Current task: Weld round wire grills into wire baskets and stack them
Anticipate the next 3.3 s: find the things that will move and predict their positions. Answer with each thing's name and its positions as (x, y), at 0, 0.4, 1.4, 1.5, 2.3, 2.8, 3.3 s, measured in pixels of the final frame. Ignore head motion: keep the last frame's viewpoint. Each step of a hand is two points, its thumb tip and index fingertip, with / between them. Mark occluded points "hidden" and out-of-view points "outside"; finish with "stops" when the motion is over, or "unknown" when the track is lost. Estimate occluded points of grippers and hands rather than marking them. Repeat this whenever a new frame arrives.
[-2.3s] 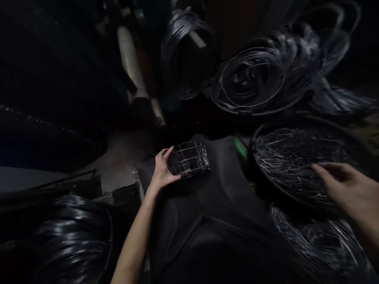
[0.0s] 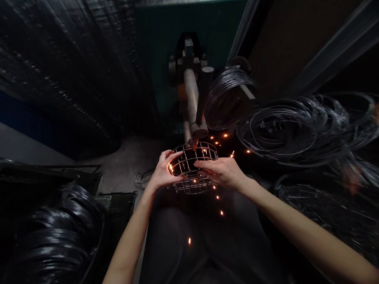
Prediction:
oval wire basket: (192, 167) (192, 161) (189, 151) (190, 153) (198, 173) (197, 167) (195, 164)
left hand: (184, 177)/(182, 154) (184, 166)/(180, 144) (181, 171)/(163, 142) unknown
right hand: (201, 170)/(194, 165) (202, 157)/(200, 155) (245, 168)/(234, 172) (246, 182)/(237, 185) (200, 182)/(199, 181) (204, 180)/(198, 176) (202, 173)/(196, 170)

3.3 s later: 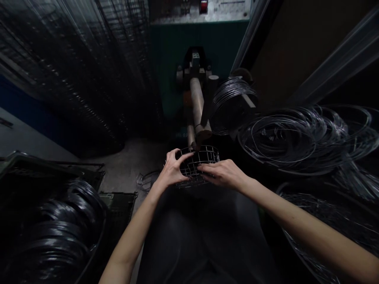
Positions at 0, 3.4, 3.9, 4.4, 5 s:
oval wire basket: (197, 165) (201, 177) (208, 173) (205, 174) (203, 169)
short wire piece: hidden hidden (232, 196) (200, 180) (199, 169)
left hand: (191, 178)/(192, 154) (190, 192)/(178, 166) (199, 190)/(195, 168) (196, 189)/(192, 167) (194, 184)/(192, 162)
right hand: (203, 174)/(198, 170) (321, 211)/(314, 206) (234, 205)/(230, 200) (204, 188)/(198, 183) (204, 181)/(198, 177)

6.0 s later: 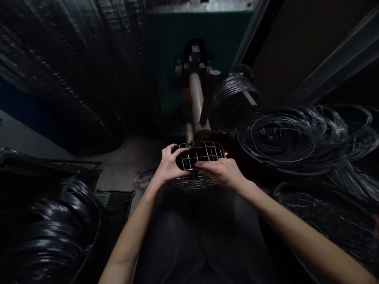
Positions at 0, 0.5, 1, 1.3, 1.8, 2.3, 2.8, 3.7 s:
oval wire basket: (198, 164) (195, 156) (193, 153) (192, 154) (197, 170) (199, 166) (196, 164) (194, 156)
left hand: (189, 171)/(188, 149) (189, 160)/(186, 140) (180, 166)/(166, 136) (178, 165)/(155, 141) (190, 186)/(190, 163) (190, 179)/(189, 155) (191, 177)/(188, 151) (189, 159)/(185, 135)
right hand: (202, 166)/(195, 163) (205, 153)/(205, 153) (239, 170)/(229, 173) (236, 208)/(233, 211) (198, 180)/(196, 181) (202, 177)/(196, 173) (201, 172)/(194, 167) (203, 149)/(204, 148)

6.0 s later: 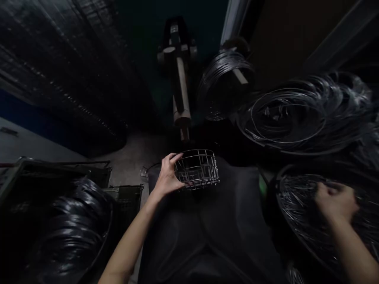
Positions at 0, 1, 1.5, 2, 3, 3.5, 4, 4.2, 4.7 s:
oval wire basket: (197, 169) (188, 165) (188, 159) (187, 153) (183, 148) (185, 149) (185, 150) (185, 150) (183, 146)
left hand: (191, 182)/(181, 153) (186, 176)/(182, 156) (186, 171)/(182, 152) (183, 163)/(181, 144) (182, 149)/(176, 129) (184, 147)/(176, 127) (182, 146)/(175, 128) (182, 148)/(174, 125) (172, 157)/(155, 136)

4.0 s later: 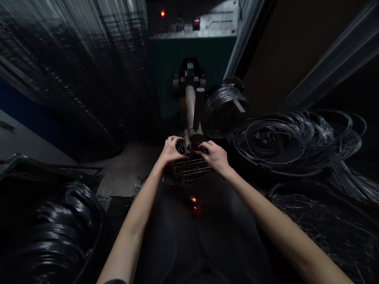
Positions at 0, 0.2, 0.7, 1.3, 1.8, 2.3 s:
oval wire basket: (191, 161) (191, 161) (192, 157) (195, 176) (191, 173) (191, 167)
left hand: (188, 158)/(183, 140) (188, 160)/(182, 138) (177, 167)/(162, 146) (182, 191)/(183, 170) (187, 184)/(187, 163) (187, 176)/(188, 156)
right hand: (197, 150)/(198, 149) (204, 151)/(204, 151) (228, 201)/(228, 206) (192, 184)/(190, 187) (198, 182)/(192, 176) (197, 174)/(192, 168)

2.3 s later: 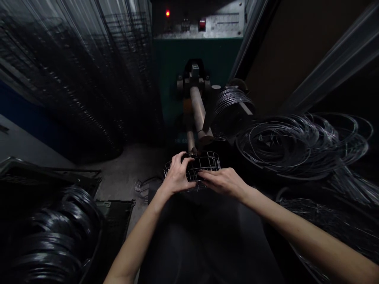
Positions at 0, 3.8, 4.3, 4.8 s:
oval wire basket: (193, 170) (195, 194) stops
round wire grill: hidden (148, 183) (148, 183) (192, 230)
left hand: (193, 182)/(194, 160) (162, 188)/(160, 187) (163, 187)/(162, 186) (154, 195)/(159, 187)

